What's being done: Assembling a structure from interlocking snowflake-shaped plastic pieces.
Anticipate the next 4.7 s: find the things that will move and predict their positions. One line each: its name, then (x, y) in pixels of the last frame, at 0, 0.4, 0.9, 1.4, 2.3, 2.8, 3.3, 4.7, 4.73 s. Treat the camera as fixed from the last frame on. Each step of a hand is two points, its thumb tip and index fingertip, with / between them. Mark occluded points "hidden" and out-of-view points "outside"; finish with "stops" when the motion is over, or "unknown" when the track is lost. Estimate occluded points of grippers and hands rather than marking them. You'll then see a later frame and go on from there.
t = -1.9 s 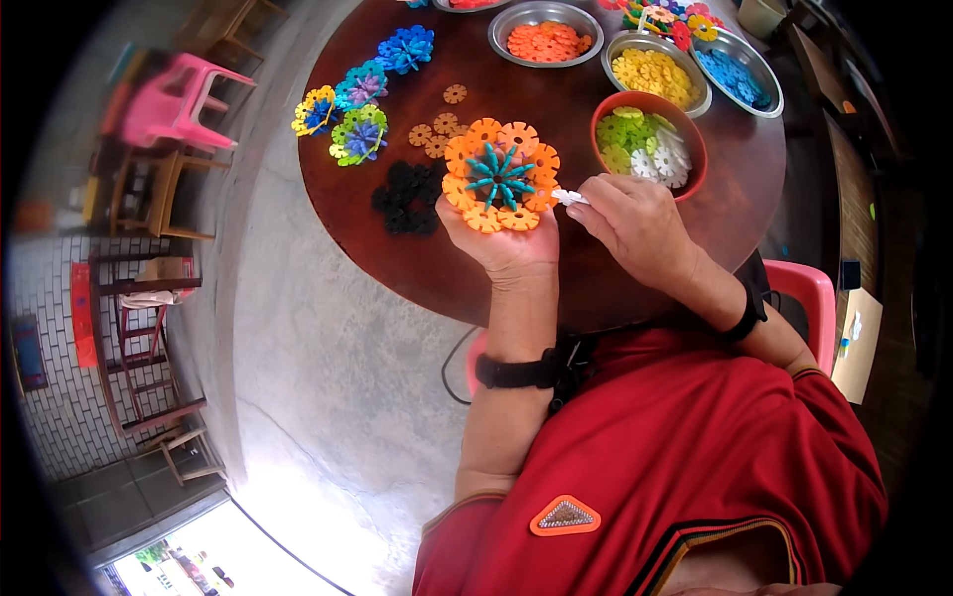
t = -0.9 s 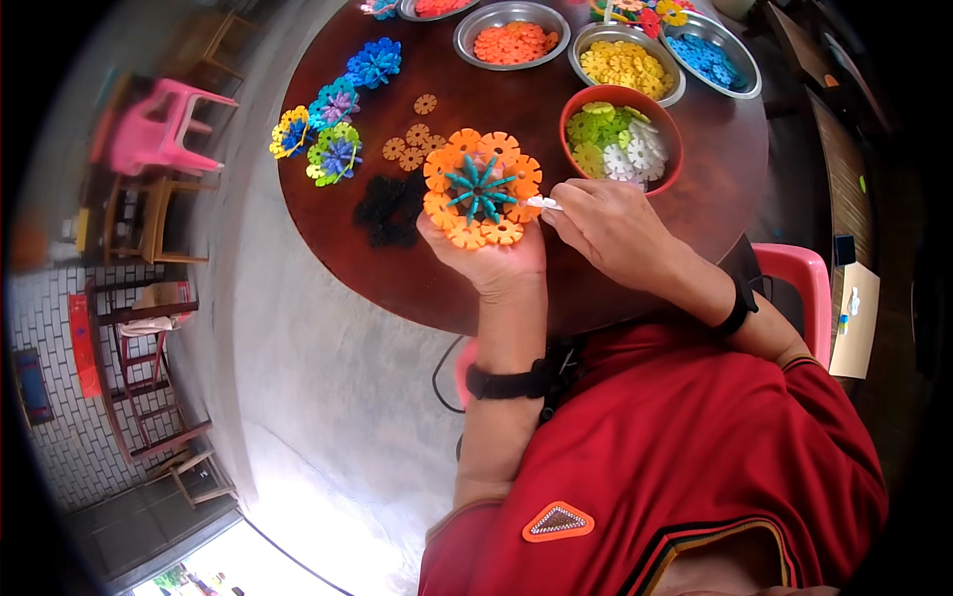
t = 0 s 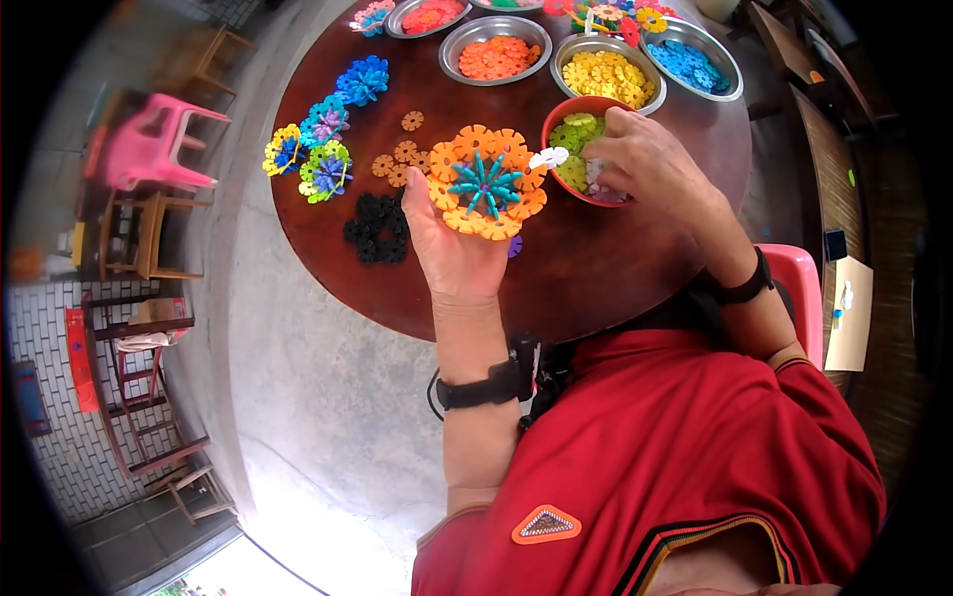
orange and teal snowflake flower assembly: (485, 182) (474, 184) (477, 186) (476, 196) (510, 174) (500, 180) (491, 185) (537, 182) (531, 180)
white snowflake piece: (549, 158) (530, 151) (527, 145) (528, 157) (551, 126) (537, 132) (525, 138) (602, 152) (597, 153)
white snowflake piece: hidden hidden (550, 185) (542, 199) (582, 163) (570, 177) (602, 139) hidden hidden
left hand: (398, 170)/(459, 132) (402, 176)/(443, 138) (418, 184)/(447, 144) (408, 193)/(444, 150) (462, 170)/(481, 130) unknown
right hand: (608, 167)/(596, 151) (608, 156)/(620, 145) (565, 186)/(580, 177) (552, 203)/(569, 196) (588, 163)/(605, 158) (579, 180)/(596, 173) (611, 142)/(624, 139) (607, 159)/(617, 144) (604, 160)/(614, 145)

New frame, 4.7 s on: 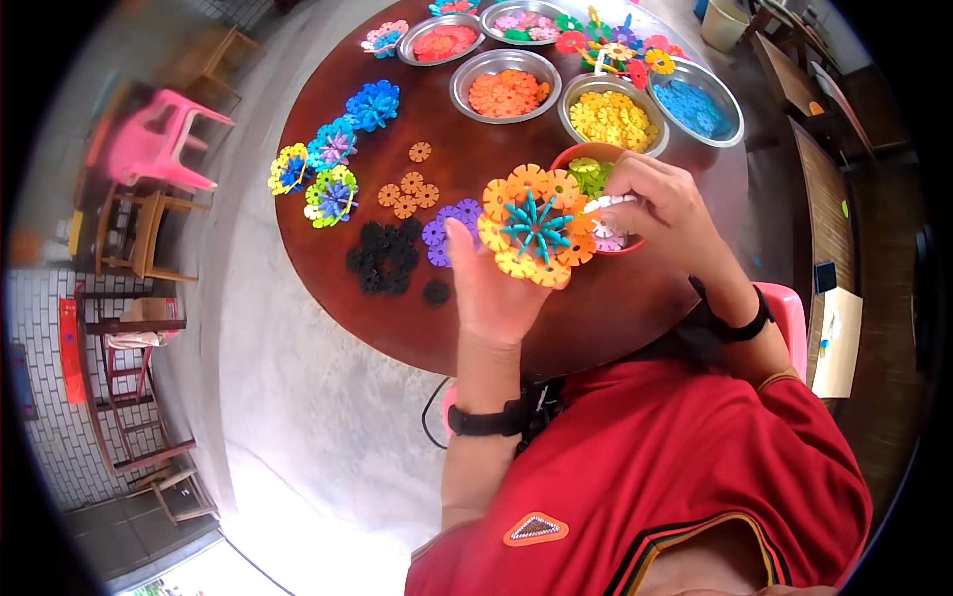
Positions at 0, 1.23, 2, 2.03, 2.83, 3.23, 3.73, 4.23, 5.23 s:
orange and teal snowflake flower assembly: (535, 225) (414, 243) (434, 238) (431, 238) (393, 245) (390, 248) (388, 254) (416, 230) (474, 217)
white snowflake piece: (600, 204) (654, 191) (635, 187) (634, 183) hidden hidden hidden hidden hidden
red bowl of green and white pieces: (602, 195) (602, 195) (602, 195) (602, 195) (559, 199) (420, 124) (405, 106) (391, 95) (401, 94)
metal bowl of blue pieces: (694, 104) (694, 104) (694, 104) (694, 104) (694, 104) (694, 104) (694, 104) (694, 104) (714, 161)
left hand: (437, 212)/(529, 180) (362, 259)/(390, 195) (385, 236)/(422, 188) (385, 236)/(420, 190) (356, 252)/(369, 208) (355, 258)/(364, 216) (359, 259)/(369, 218) (382, 232)/(398, 190) (403, 211)/(456, 168)
right hand: (606, 211)/(616, 196) (652, 193)/(663, 185) (643, 190)/(652, 180) (642, 186)/(652, 178) (618, 226)/(619, 206) (474, 146)/(473, 121) (442, 122)/(443, 103) (429, 108)/(428, 86) (716, 205)/(709, 194)

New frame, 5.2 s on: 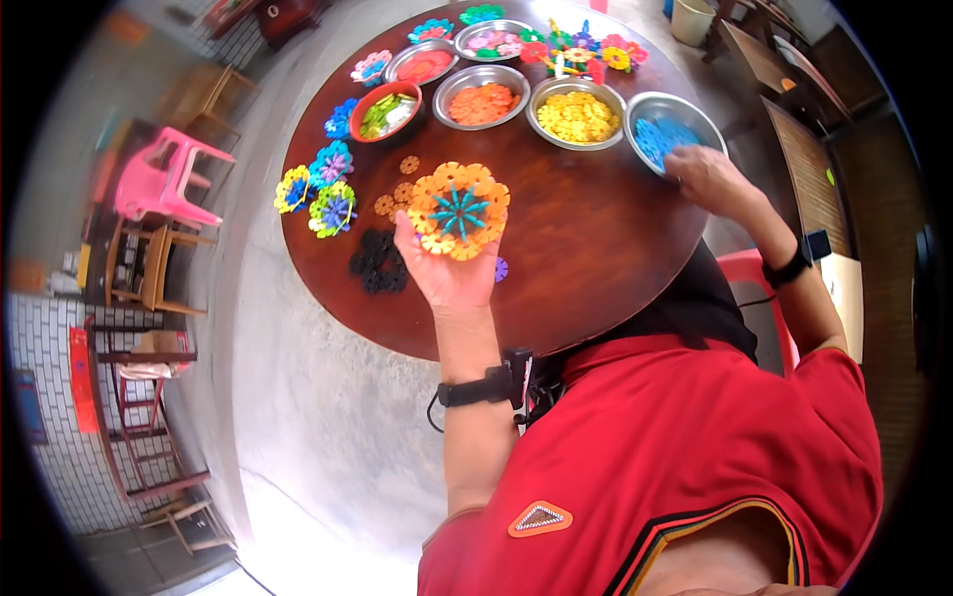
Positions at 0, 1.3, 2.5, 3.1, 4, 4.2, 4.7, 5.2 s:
orange and teal snowflake flower assembly: (457, 210) (460, 221) (435, 216) (409, 226) (421, 220) (428, 216) (421, 210) (421, 207)
metal bowl of blue pieces: (675, 137) (604, 207) (615, 203) stops
left hand: (394, 209)/(438, 170) (400, 212)/(442, 179) (377, 222)/(409, 183) (367, 236)/(387, 196) (367, 233)/(392, 193) (374, 230)/(399, 192) (373, 229)/(390, 197) (391, 219)/(403, 192)
right hand: (685, 179)/(677, 170) (632, 191)/(621, 176) (643, 201)/(640, 187) (653, 199)/(650, 184) (620, 208)/(605, 191) (625, 212)/(610, 192) (635, 213)/(621, 192) (635, 213)/(622, 193)

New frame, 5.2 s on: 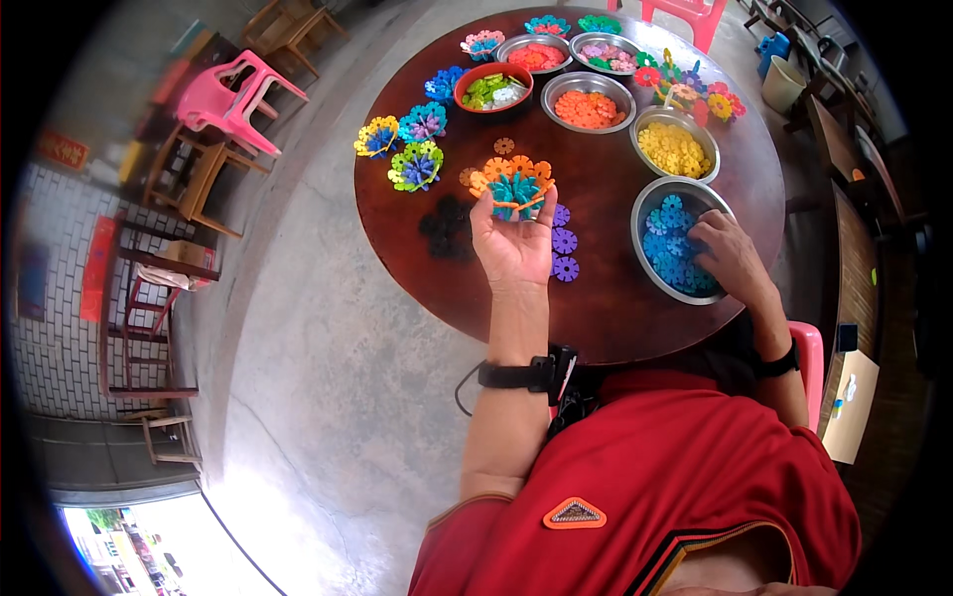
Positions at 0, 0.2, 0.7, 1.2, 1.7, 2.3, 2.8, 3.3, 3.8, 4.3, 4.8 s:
orange and teal snowflake flower assembly: (512, 188) (512, 188) (515, 182) (519, 175) (521, 173) (524, 186) (607, 219) (614, 217) (593, 195) (602, 202) (580, 217)
blue snowflake piece: hidden hidden hidden hidden hidden hidden hidden hidden hidden (652, 210) (635, 241)
right hand: (703, 255)/(696, 232) (701, 255)/(695, 232) (704, 254)/(698, 233) (708, 252)/(704, 232) (715, 250)/(711, 230) (713, 245)/(709, 236) (723, 227)/(722, 214) (723, 228)/(722, 216) (711, 232)/(712, 218) (660, 213)/(673, 202) (643, 242)/(658, 231)

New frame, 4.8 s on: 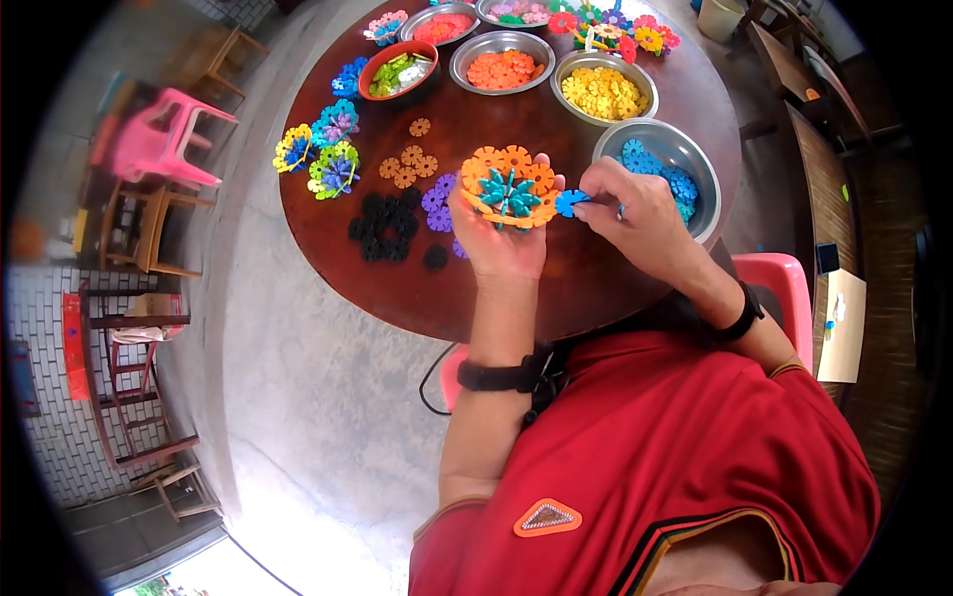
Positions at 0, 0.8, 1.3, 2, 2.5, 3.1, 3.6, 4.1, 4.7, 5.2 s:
orange and teal snowflake flower assembly: (508, 188) (507, 188) (511, 191) (521, 201) (500, 197) (500, 188) (502, 185) (479, 186) (468, 191) (458, 195)
blue snowflake piece: (572, 203) (579, 195) (580, 200) (575, 207) (559, 202) (563, 191) (562, 183) (536, 169) (522, 172) (510, 175)
left hand: (452, 171)/(495, 147) (450, 177)/(487, 143) (458, 178)/(492, 145) (463, 192)/(498, 156) (450, 182)/(482, 151) (443, 177)/(495, 138) (446, 174)/(481, 142) (421, 182)/(456, 149) unknown
right hand: (581, 202)/(596, 187) (589, 197)/(602, 184) (588, 205)/(600, 196) (578, 213)/(595, 209) (621, 184)/(627, 168) (686, 182)/(673, 165) (658, 177)/(644, 156) (593, 235)/(571, 222) (631, 196)/(626, 181) (705, 187)/(696, 169)

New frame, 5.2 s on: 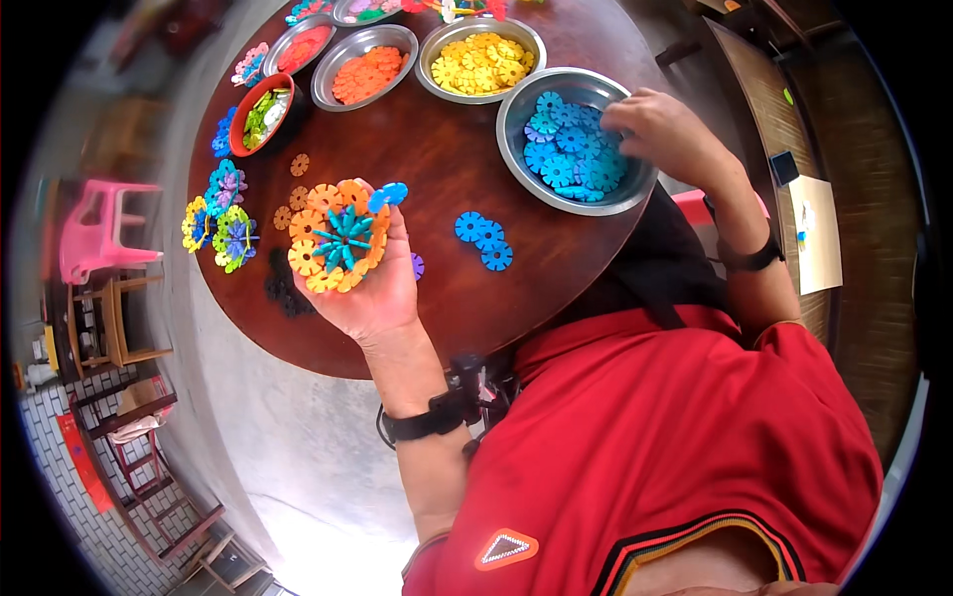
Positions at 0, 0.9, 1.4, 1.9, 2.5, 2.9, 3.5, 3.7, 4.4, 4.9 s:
blue snowflake piece: (389, 195) (393, 191) (391, 199) (394, 197) (397, 195) (381, 186) (372, 180) stops
blue snowflake piece: hidden hidden hidden hidden hidden (501, 185) (441, 210) stops
blue snowflake piece: hidden hidden hidden hidden hidden (543, 189) (486, 195) (483, 193) (470, 173) (464, 180)
left hand: (294, 248)/(314, 196) (294, 242)/(312, 194) (298, 241)/(313, 198) (297, 243)/(314, 197) (293, 248)/(314, 195) (281, 252)/(300, 196) (282, 241)/(289, 203) (282, 244)/(293, 197) stops
right hand: (625, 134)/(609, 117) (581, 136)/(571, 117) (600, 111)/(577, 87) (590, 106)/(583, 97) (585, 107)/(577, 96) (517, 173)/(510, 161) (487, 175)/(457, 160) (516, 216)/(484, 199) (495, 192)/(466, 168) (523, 220)/(477, 211)

